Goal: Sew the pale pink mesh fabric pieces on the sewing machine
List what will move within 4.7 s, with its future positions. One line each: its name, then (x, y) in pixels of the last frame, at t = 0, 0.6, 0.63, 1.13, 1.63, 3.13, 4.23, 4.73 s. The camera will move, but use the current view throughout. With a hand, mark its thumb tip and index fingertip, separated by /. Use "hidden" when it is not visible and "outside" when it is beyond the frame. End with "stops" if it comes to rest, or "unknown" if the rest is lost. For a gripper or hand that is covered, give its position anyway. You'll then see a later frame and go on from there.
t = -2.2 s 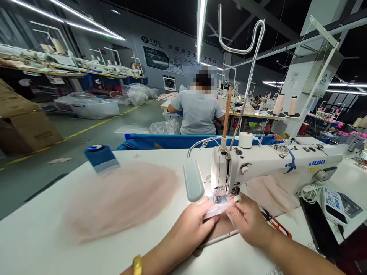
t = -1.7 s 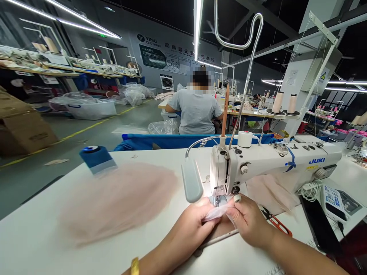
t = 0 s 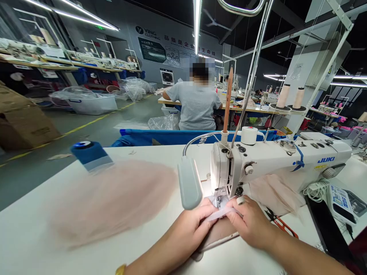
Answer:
pale pink mesh fabric piece: (220, 212) (220, 224) (220, 224) (221, 221) (219, 222) (217, 226) (222, 224) (221, 223)
left hand: (218, 213)/(216, 229) (212, 236)/(216, 250) (212, 235)/(216, 249) (209, 227)/(218, 235) (211, 222)/(217, 231) (204, 225)/(208, 239) (213, 235)/(217, 245) (209, 228)/(215, 238)
right hand: (226, 210)/(224, 219) (217, 256)/(229, 244) (218, 255)/(230, 243) (221, 236)/(230, 234) (223, 229)/(230, 229) (235, 227)/(232, 232) (236, 232)/(229, 238) (236, 228)/(226, 231)

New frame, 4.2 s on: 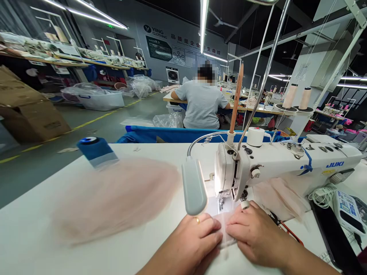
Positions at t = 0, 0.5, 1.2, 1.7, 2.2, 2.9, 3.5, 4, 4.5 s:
pale pink mesh fabric piece: (225, 227) (224, 225) (221, 218) (221, 210) (204, 245) (216, 246) (220, 242) stops
left hand: (215, 238)/(219, 248) (212, 230)/(218, 240) (211, 221)/(220, 226) (209, 214)/(217, 204) (196, 230)/(192, 239) (205, 228)/(205, 242) (206, 228)/(223, 219) (201, 232)/(220, 217) (198, 230)/(216, 222)
right hand: (238, 235)/(231, 241) (238, 231)/(228, 234) (237, 223)/(226, 224) (235, 216)/(226, 210) (217, 259)/(201, 256) (219, 244)/(222, 233) (225, 231)/(228, 237) stops

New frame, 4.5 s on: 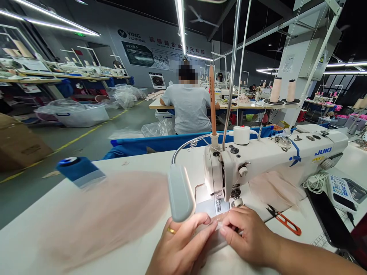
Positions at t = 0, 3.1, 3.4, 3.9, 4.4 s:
pale pink mesh fabric piece: (218, 241) (228, 255) (225, 248) (224, 240) (226, 232)
left hand: (197, 234)/(213, 224) (219, 237)/(213, 258) (210, 231)/(214, 243) (212, 231)/(220, 237) (212, 224)/(219, 226)
right hand: (223, 229)/(226, 238) (232, 246)/(236, 249) (225, 220)/(228, 223) (233, 228)/(227, 235) (233, 218)/(225, 221)

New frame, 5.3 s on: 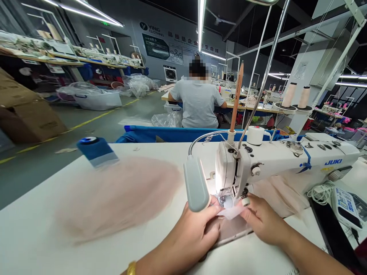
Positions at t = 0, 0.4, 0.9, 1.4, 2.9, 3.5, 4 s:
pale pink mesh fabric piece: (231, 213) (231, 210) (227, 227) (224, 228) (222, 226) (221, 222) (221, 218)
left hand: (214, 220)/(222, 221) (221, 214)/(216, 228) (216, 233)/(221, 246) (214, 218)/(220, 229) (215, 214)/(219, 225) (213, 214)/(213, 204) (216, 241)/(219, 247)
right hand: (239, 209)/(239, 220) (236, 206)/(235, 221) (223, 272)/(237, 243) (225, 245)/(228, 229) (224, 236)/(232, 232) (228, 221)/(231, 219) (232, 233)/(225, 235)

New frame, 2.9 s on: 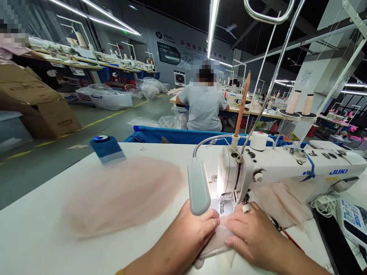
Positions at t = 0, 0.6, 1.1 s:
pale pink mesh fabric piece: (221, 233) (221, 228) (221, 224)
left hand: (215, 219)/(218, 231) (213, 219)/(214, 208) (215, 248)/(217, 255)
right hand: (223, 244)/(231, 240) (228, 228)/(231, 225) (231, 241)/(224, 243)

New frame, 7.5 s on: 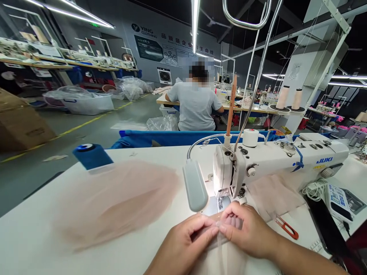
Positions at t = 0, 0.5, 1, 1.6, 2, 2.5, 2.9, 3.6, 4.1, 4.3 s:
pale pink mesh fabric piece: (221, 244) (222, 247) (223, 249) (223, 249) (223, 250) (225, 249) (227, 242) (227, 231) (225, 234) (223, 228)
left hand: (217, 226)/(217, 238) (218, 228)/(208, 239) (218, 229)/(206, 241) unknown
right hand: (220, 232)/(222, 225) (221, 228)/(224, 231) (223, 226)/(225, 232) (221, 231)/(220, 227) (223, 228)/(224, 233) (225, 224)/(228, 229) (227, 216)/(225, 217) (232, 215)/(223, 217) (226, 246)/(224, 231) (232, 233)/(234, 238)

